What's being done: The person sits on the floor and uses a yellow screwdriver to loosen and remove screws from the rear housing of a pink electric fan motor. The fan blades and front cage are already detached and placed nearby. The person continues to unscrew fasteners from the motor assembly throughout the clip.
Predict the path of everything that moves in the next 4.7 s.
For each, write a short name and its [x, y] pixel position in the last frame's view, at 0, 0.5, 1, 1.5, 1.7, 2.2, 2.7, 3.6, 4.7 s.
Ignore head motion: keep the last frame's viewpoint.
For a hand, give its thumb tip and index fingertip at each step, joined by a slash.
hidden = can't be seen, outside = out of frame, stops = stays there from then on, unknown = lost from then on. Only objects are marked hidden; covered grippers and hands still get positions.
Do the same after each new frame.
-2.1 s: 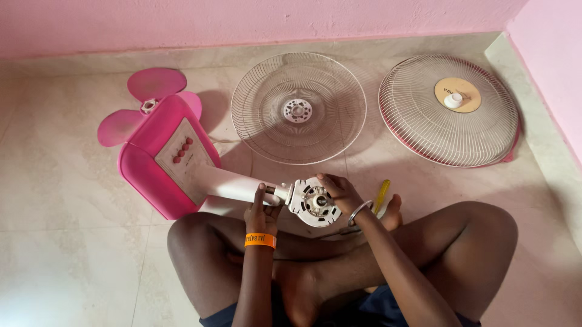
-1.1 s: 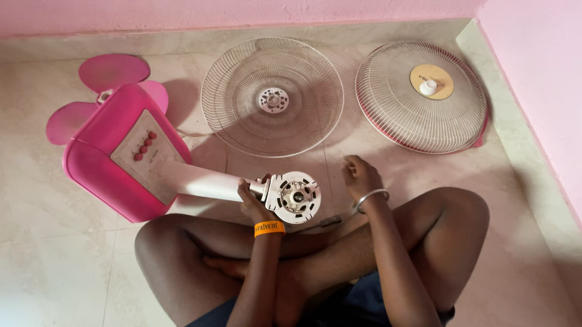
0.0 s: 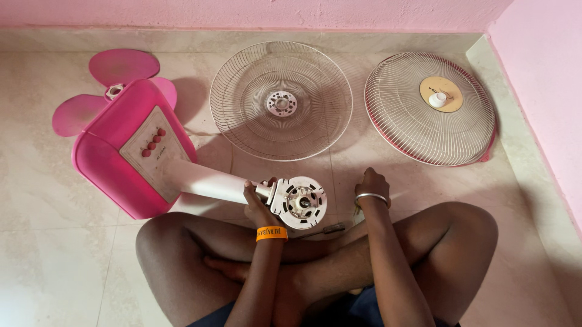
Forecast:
yellow screwdriver: hidden [350, 179] [338, 167] [326, 172] [322, 175] [319, 180] [317, 187] [315, 187] [305, 185]
right hand: [361, 187]/[366, 177] [350, 171]/[358, 158] [339, 162]/[354, 143] [328, 170]/[345, 153] [322, 171]/[335, 159] [325, 179]/[338, 163] [326, 187]/[336, 172] [323, 187]/[331, 171] [319, 183]/[321, 168]

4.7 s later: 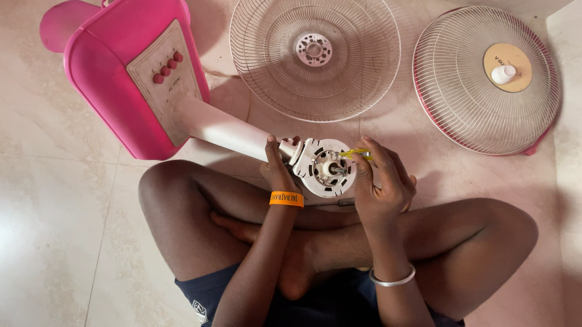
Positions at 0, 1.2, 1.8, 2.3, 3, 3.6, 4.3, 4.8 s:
right hand: [358, 153]/[367, 137] [364, 152]/[369, 128] [353, 154]/[363, 138] [353, 154]/[369, 141] [364, 154]/[365, 135] [355, 157]/[369, 143] [370, 154]/[368, 137] [355, 155]/[361, 144]

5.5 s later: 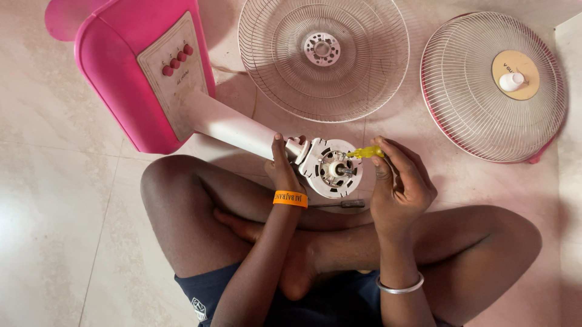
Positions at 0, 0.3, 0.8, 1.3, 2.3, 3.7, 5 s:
right hand: [374, 155]/[383, 141] [373, 154]/[376, 139] [373, 156]/[385, 148] [382, 156]/[390, 140] [386, 155]/[393, 138] [371, 154]/[380, 142] [383, 153]/[393, 143]

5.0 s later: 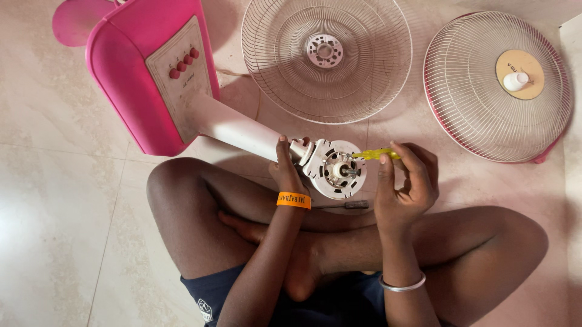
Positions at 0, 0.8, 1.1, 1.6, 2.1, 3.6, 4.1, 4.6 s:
right hand: [383, 154]/[394, 143] [378, 156]/[393, 142] [385, 154]/[392, 138] [378, 158]/[388, 153] [375, 162]/[387, 152] [386, 158]/[394, 144] [371, 158]/[386, 154] [379, 160]/[386, 149]

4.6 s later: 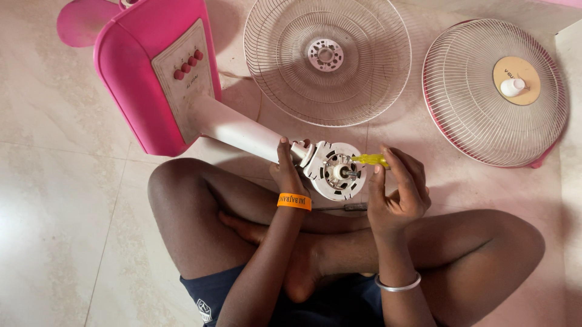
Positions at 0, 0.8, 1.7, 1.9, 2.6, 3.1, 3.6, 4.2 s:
right hand: [379, 162]/[386, 151] [383, 161]/[392, 151] [386, 158]/[395, 144] [384, 159]/[389, 147] [384, 159]/[397, 144] [387, 157]/[398, 147] [384, 159]/[395, 145] [390, 158]/[394, 145]

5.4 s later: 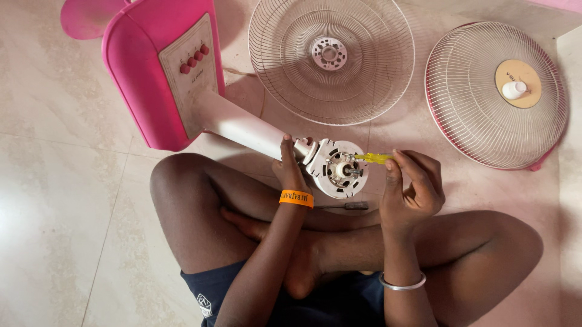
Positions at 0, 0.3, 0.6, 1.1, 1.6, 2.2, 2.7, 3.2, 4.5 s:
pink and white fan body with motor: [216, 113] [216, 112] [217, 114] [217, 114] [215, 113] [215, 115] [218, 120] [222, 110] [216, 101]
yellow screwdriver: [375, 158] [379, 153] [390, 148] [394, 148] [391, 152] [392, 155] [392, 161] [366, 176] [356, 150]
left hand: [286, 136]/[293, 141] [286, 135]/[293, 141] [286, 136]/[294, 142] [287, 135]/[295, 142] [286, 135]/[294, 141] [284, 136]/[293, 143] [279, 137]/[281, 139] [285, 138]/[285, 141] [283, 140]/[288, 117]
right hand: [389, 158]/[396, 151] [392, 156]/[397, 145] [400, 149]/[417, 133] [407, 146]/[422, 132] [403, 151]/[418, 141] [405, 150]/[416, 144] [406, 157]/[410, 147] [376, 168]/[371, 160] [371, 150]/[358, 152]

